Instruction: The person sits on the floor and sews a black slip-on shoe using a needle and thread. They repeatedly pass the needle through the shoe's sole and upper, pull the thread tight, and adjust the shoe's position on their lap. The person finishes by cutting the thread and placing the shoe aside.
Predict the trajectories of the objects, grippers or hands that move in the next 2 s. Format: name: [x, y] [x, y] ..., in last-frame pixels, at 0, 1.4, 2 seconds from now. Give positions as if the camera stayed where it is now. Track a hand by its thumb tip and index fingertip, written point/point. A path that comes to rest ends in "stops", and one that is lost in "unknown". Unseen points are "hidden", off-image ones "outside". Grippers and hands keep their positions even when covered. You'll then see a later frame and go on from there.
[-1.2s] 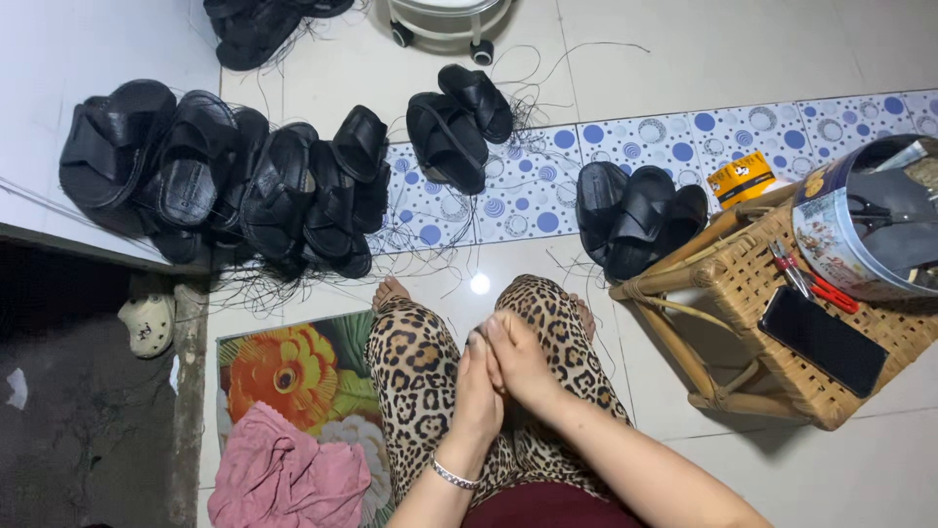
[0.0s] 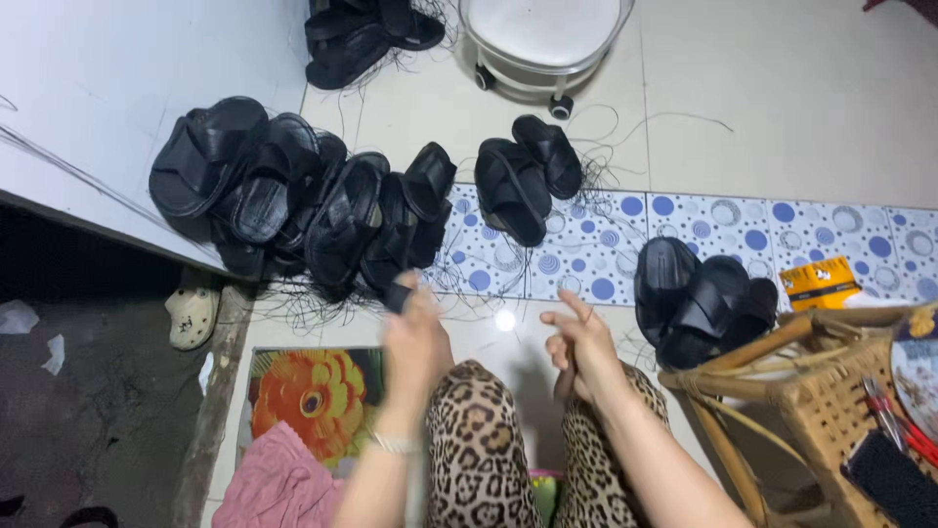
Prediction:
black cross-strap sandal: [346, 217] [497, 324] [631, 489]
left hand: [426, 303]/[414, 283] [469, 390]/[479, 372] [551, 502]/[544, 459]
right hand: [558, 316]/[558, 292] [591, 330]/[565, 313] [660, 453]/[648, 409]

